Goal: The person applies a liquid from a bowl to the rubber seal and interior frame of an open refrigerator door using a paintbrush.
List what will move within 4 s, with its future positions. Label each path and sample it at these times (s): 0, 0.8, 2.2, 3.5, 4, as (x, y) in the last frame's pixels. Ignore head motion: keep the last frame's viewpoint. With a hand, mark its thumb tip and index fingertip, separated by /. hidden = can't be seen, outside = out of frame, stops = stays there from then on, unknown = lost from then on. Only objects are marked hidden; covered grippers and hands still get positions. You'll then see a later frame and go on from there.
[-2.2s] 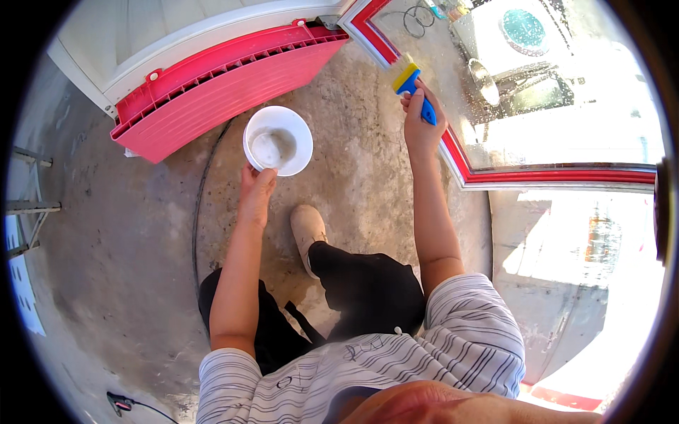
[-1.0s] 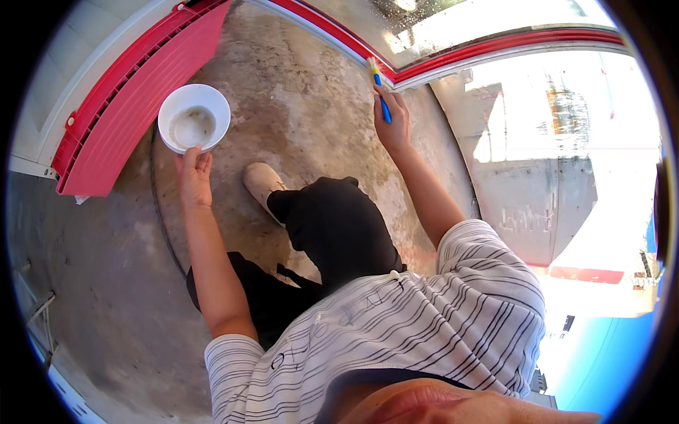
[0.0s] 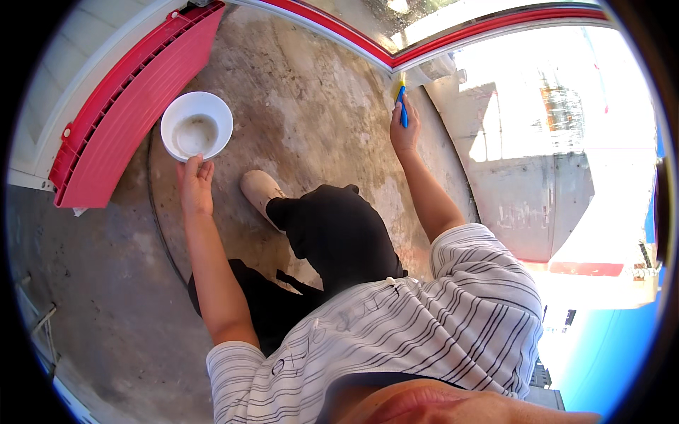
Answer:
white plastic bowl: (197, 126) (220, 116) (237, 119) (210, 142) (217, 147)
blue-handled paintbrush: (402, 100) (321, 74) (535, 46) (555, 11) hidden
left hand: (197, 154)/(190, 146) (220, 143)/(207, 137) (232, 146)/(224, 135) (208, 170)/(204, 159) (210, 177)/(206, 165)
right hand: (394, 101)/(397, 95) (325, 73)/(317, 69) (538, 49)/(537, 48) (554, 7)/(554, 6) outside

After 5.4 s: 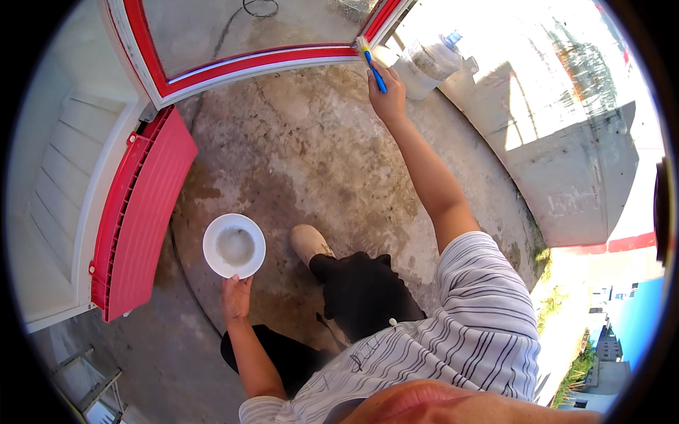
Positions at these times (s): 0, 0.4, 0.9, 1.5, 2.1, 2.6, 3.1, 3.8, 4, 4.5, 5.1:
white plastic bowl: (234, 246) (236, 244) (233, 242) (232, 240) (234, 235) (238, 236) (230, 229) (206, 209) (206, 217) (194, 216) (183, 253)
blue-handled paintbrush: (371, 64) (372, 71) (383, 79) (425, 2) outside outside outside (224, 198) (213, 205) hidden hidden
left hand: (234, 277)/(232, 259) (235, 274)/(234, 257) (233, 271)/(233, 255) (233, 269)/(232, 255) (234, 263)/(232, 250) (236, 265)/(235, 254) (232, 258)/(230, 246) (215, 239)/(202, 228) (217, 247)/(203, 237) (207, 249)/(194, 240) (201, 287)/(187, 273)
right hand: (367, 75)/(369, 68) (373, 79)/(373, 73) (386, 71)/(387, 64) (429, 3)/outside outside outside outside (223, 186)/(229, 188) (212, 198)/(221, 194) unknown

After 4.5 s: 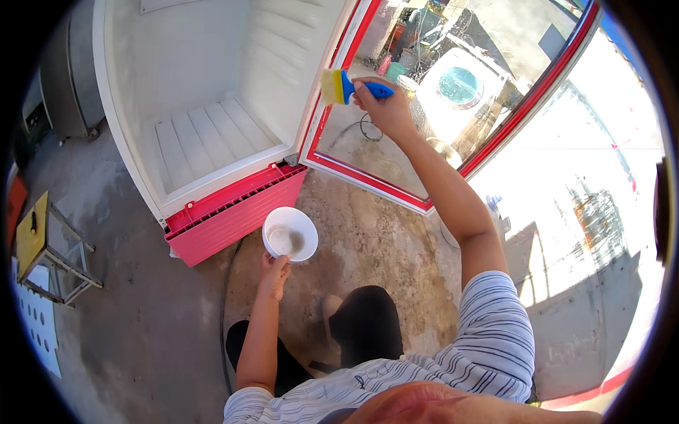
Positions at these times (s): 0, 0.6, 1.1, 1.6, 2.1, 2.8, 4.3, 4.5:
white plastic bowl: (290, 234) (271, 247) (247, 205) (188, 91) (246, 5) (235, 0) (203, 9) (195, 15)
blue-handled paintbrush: (354, 88) (362, 36) (368, 50) outside outside hidden outside outside
left hand: (286, 256)/(276, 249) (270, 271)/(261, 261) (236, 241)/(229, 229) (141, 102)/(161, 134) outside/(212, 31) outside/(201, 22) (154, 5)/(171, 33) (147, 10)/(165, 39)
right hand: (358, 87)/(356, 87) (364, 39)/(365, 33) (377, 52)/(372, 45) outside outside unknown

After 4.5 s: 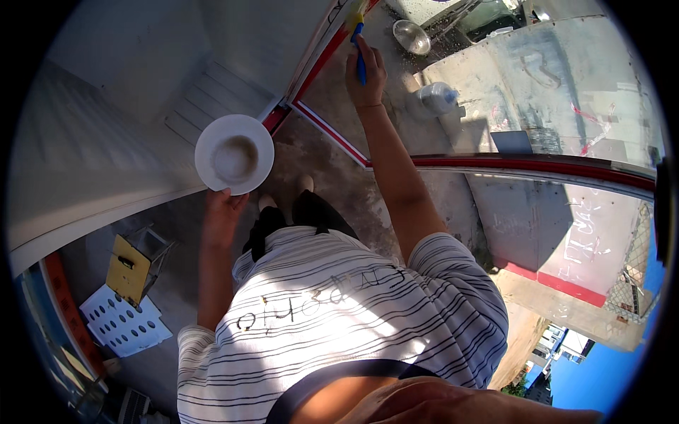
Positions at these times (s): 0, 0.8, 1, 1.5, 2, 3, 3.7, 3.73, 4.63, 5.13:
white plastic bowl: (234, 155) (236, 152) (237, 145) (243, 144) (244, 142) (236, 163) (243, 167) stops
blue-handled paintbrush: (359, 40) (380, 15) (342, 38) (373, 8) (348, 8) (336, 41) (322, 73) (311, 86) (328, 74) (309, 91)
left hand: (225, 188)/(227, 172) (229, 183)/(229, 171) (230, 178)/(230, 166) (234, 176)/(231, 161) (235, 177)/(233, 160) (233, 194)/(230, 180) (238, 199)/(234, 187) (237, 199)/(234, 187) (236, 194)/(237, 181) (239, 195)/(239, 182)
right hand: (356, 51)/(359, 38) (371, 26)/(371, 9) (354, 39)/(350, 25) (383, 8)/outside (345, 13)/(350, 6) (329, 55)/(327, 48) (316, 84)/(314, 79) (312, 90)/(311, 85) (324, 85)/(332, 68) (309, 101)/(316, 82)

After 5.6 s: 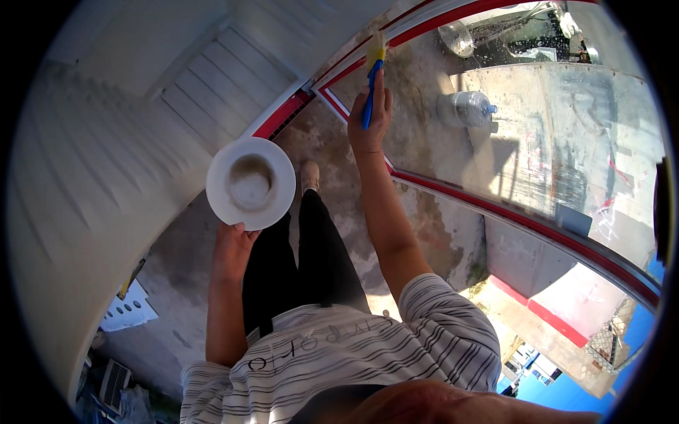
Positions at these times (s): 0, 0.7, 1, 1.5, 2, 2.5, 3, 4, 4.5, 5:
white plastic bowl: (250, 183) (250, 181) (248, 183) (245, 181) (243, 184) (251, 179) (257, 180) (269, 189) (263, 196) (264, 195)
blue-handled paintbrush: (373, 77) (361, 79) (436, 57) (435, 43) (386, 66) (356, 73) (341, 88) (324, 108) (319, 95) (325, 108)
left hand: (238, 222)/(240, 198) (237, 223)/(241, 198) (237, 222)/(239, 197) (236, 220)/(238, 196) (234, 223)/(236, 198) (248, 213)/(243, 191) (259, 208)/(250, 193) (271, 214)/(261, 202) (263, 223)/(255, 210) (265, 221)/(256, 209)
right hand: (368, 89)/(381, 70) (358, 90)/(365, 75) (417, 67)/(429, 42) (419, 47)/(419, 43) (372, 75)/(372, 71) (344, 80)/(345, 75) (332, 97)/(331, 93) (322, 113)/(321, 106) (317, 101)/(317, 93) (322, 111)/(321, 106)

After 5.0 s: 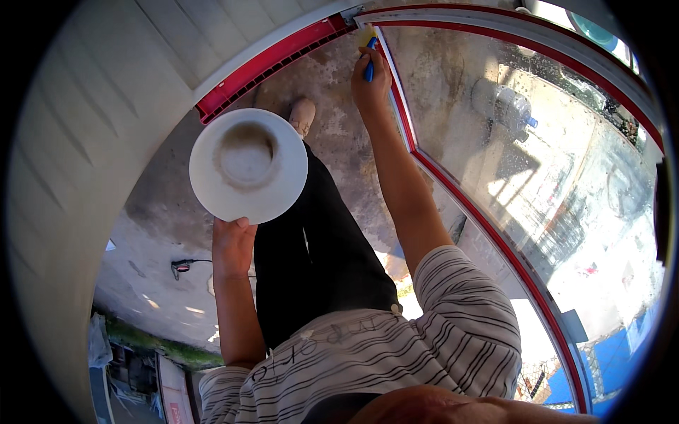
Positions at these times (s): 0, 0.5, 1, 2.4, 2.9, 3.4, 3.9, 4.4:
blue-handled paintbrush: (370, 53) (369, 47) (373, 50) (365, 37) (363, 38) (381, 42) (363, 23) (372, 64)
right hand: (366, 55)/(367, 47) (362, 50)/(365, 41) (366, 51)/(368, 42) (355, 46)/(361, 33) (353, 47)/(361, 34) (367, 45)/(368, 35) (353, 35)/(353, 24) (363, 75)/(367, 65)

